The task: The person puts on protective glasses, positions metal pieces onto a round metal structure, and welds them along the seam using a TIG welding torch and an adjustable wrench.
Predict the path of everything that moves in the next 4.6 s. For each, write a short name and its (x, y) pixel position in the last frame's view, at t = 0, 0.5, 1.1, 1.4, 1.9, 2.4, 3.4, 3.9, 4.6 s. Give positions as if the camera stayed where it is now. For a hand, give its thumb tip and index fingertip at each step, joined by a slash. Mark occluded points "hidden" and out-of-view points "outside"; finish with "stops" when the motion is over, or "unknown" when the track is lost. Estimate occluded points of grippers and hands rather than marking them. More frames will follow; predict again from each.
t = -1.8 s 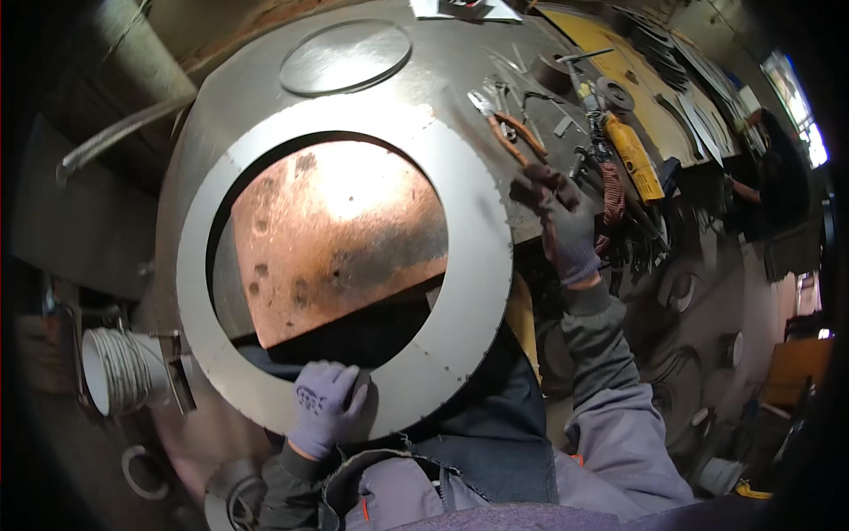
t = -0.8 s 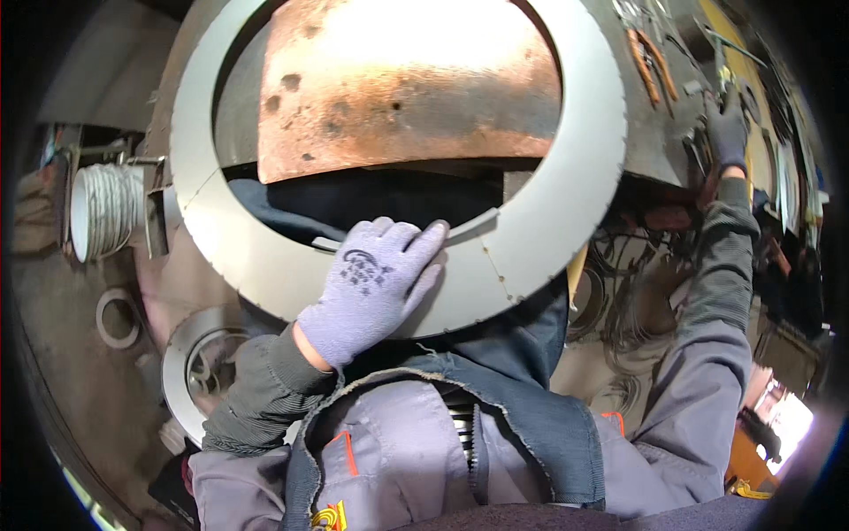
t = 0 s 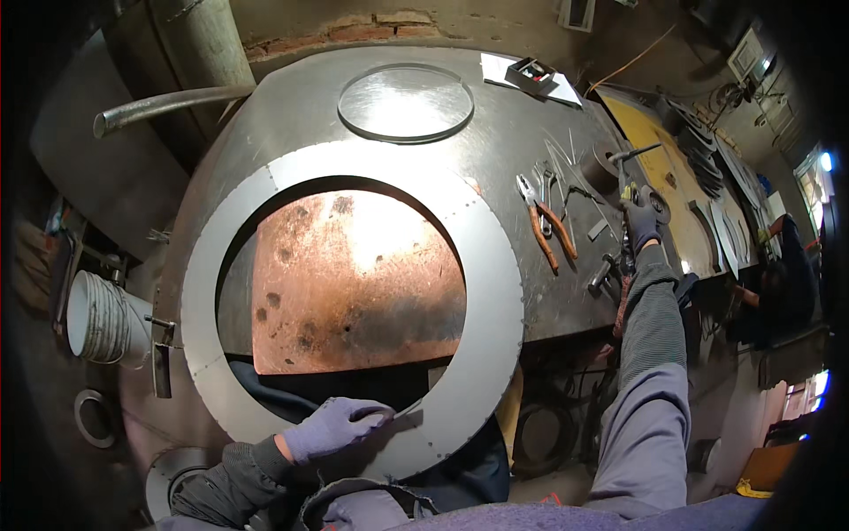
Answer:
short curved metal strip: (382, 419) (396, 403) (398, 405) (404, 403) (390, 410) (379, 405) (395, 415) (389, 412) (396, 409)
TIG welding torch: (625, 179) (628, 332) (517, 395) (517, 392) (506, 385) (521, 387) (447, 336) (498, 364) (498, 382)
left hand: (385, 419)/(392, 414) (399, 405)/(403, 393) (402, 398)/(407, 394) (413, 405)/(413, 404) (412, 403)/(410, 392) (395, 409)/(401, 388) (365, 451)/(363, 409) (407, 414)/(407, 388) (400, 411)/(402, 406)
right hand: (623, 197)/(628, 187) (643, 356)/(606, 346) (563, 417)/(509, 408) (560, 421)/(510, 410) (554, 413)/(511, 404) (561, 416)/(526, 401) (440, 394)/(431, 369) (513, 405)/(496, 392) (547, 411)/(515, 394)

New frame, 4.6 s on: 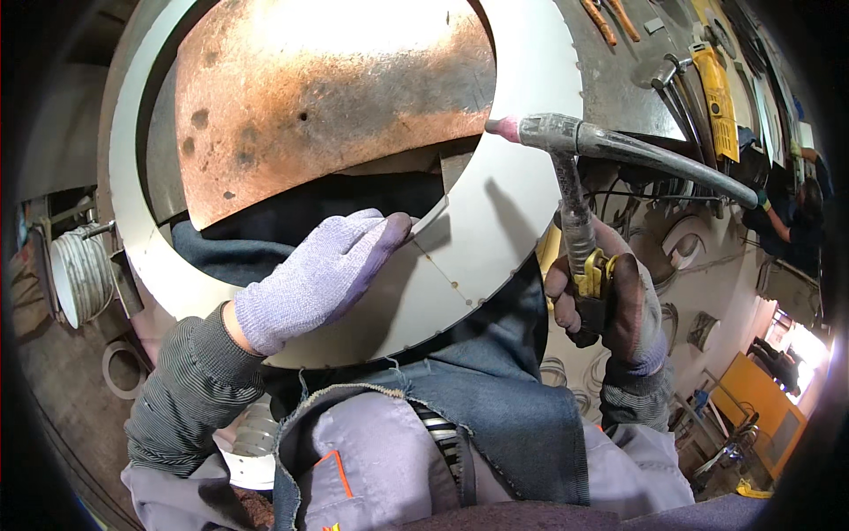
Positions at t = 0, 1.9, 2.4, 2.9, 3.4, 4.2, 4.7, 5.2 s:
TIG welding torch: (570, 192) (527, 231) (526, 231) (524, 234) (538, 225) (508, 253) (502, 256) (536, 253)
left hand: (403, 244)/(406, 235) (415, 237)/(410, 233) (414, 237)/(411, 228) (404, 243)/(408, 233) (417, 235)/(408, 232) (334, 315)/(354, 264) (332, 308)/(356, 264) (346, 322)/(358, 264)
right hand: (635, 253)/(567, 216) (595, 285)/(560, 250) (592, 284)/(560, 248) (588, 290)/(561, 240) (602, 279)/(568, 239) (577, 306)/(545, 263) (564, 311)/(540, 266) (597, 319)/(560, 282)

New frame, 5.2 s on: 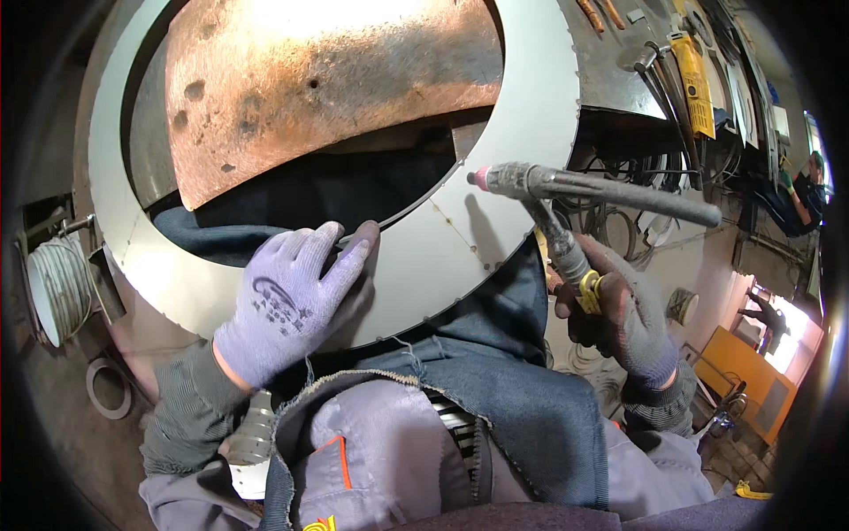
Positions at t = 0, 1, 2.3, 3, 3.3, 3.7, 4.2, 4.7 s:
large flat metal ring: (326, 122) (326, 122) (314, 121) (336, 93) (335, 102) (336, 118) stops
short curved metal strip: (390, 220) (382, 228) (406, 207) (458, 151) (454, 154) (452, 158) stops
TIG welding torch: (544, 218) (515, 217) (561, 213) (591, 151) (542, 191) (530, 189) (527, 195) (525, 205)
left hand: (353, 303)/(366, 238) (361, 337)/(360, 240) (379, 346)/(361, 239) (401, 309)/(385, 184) (385, 201)/(378, 196) (397, 212)/(373, 209) (402, 225)/(368, 213) (402, 254)/(368, 219)
right hand: (611, 273)/(565, 246) (580, 270)/(547, 229) (574, 298)/(545, 256) (594, 218)/(573, 208) (600, 238)/(561, 216) (597, 234)/(562, 209) (594, 248)/(555, 219) (591, 254)/(553, 236)

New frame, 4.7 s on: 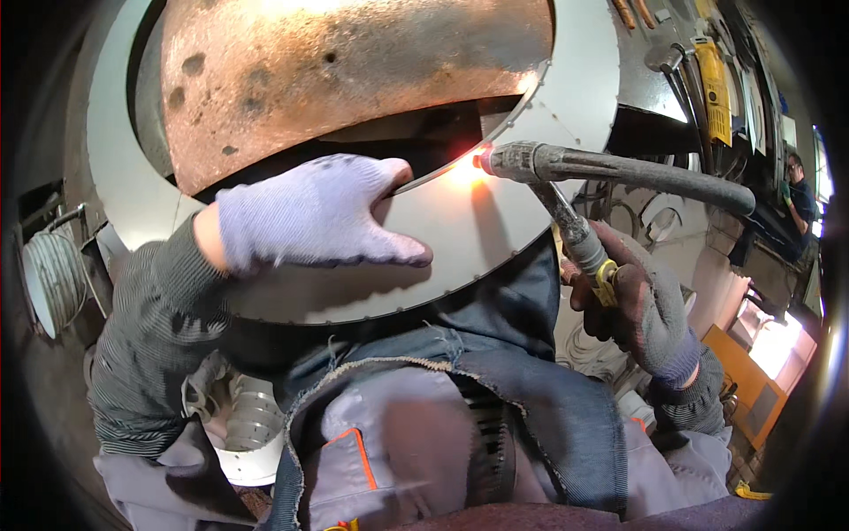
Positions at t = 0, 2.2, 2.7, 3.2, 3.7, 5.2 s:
large flat metal ring: (348, 98) (348, 98) (346, 54) (350, 64) stops
short curved metal strip: (478, 147) (486, 153) (509, 130) (534, 118) stops
TIG welding torch: (554, 202) (514, 231) (599, 199) (622, 123) (660, 147) outside
left hand: (424, 247)/(386, 207) (323, 268)/(310, 210) (307, 244)/(275, 209) (397, 41)/outside outside (383, 206)/(390, 172)
right hand: (620, 260)/(578, 235) (584, 286)/(553, 266) (594, 270)/(578, 242) (620, 177)/(607, 174) (646, 185)/(630, 173) (634, 31)/(638, 10)

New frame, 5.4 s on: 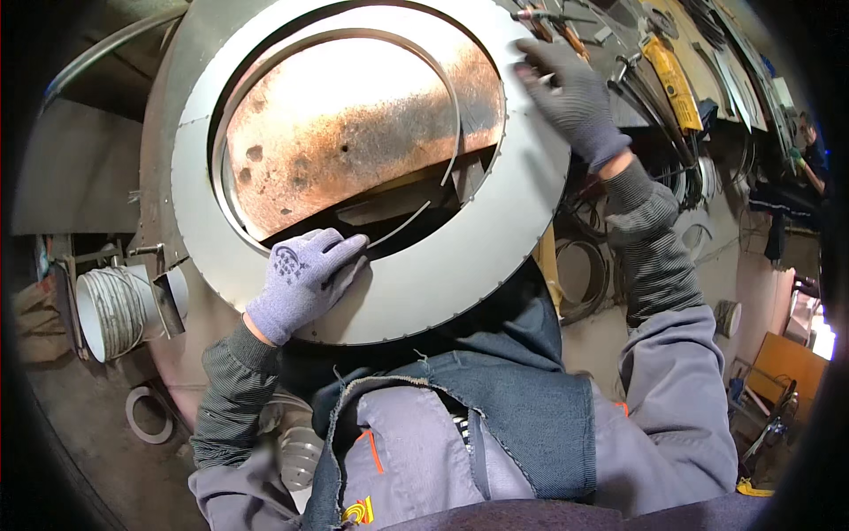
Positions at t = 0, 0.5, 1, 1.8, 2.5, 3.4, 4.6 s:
thin open metal hoop: (338, 143) (341, 140) (358, 140) (365, 128) (361, 131) (337, 137) (351, 119)
left hand: (355, 262)/(362, 241) (341, 279)/(351, 261) (395, 272)/(404, 242) (378, 280)/(391, 254) (382, 282)/(394, 254) (399, 283)/(409, 253) (372, 293)/(380, 258)
right hand: (512, 75)/(517, 47) (471, 94)/(468, 65) (466, 60)/(462, 33) (460, 48)/(458, 27) (452, 35)/(458, 27) (467, 33)/(467, 20) (434, 23)/(436, 14)

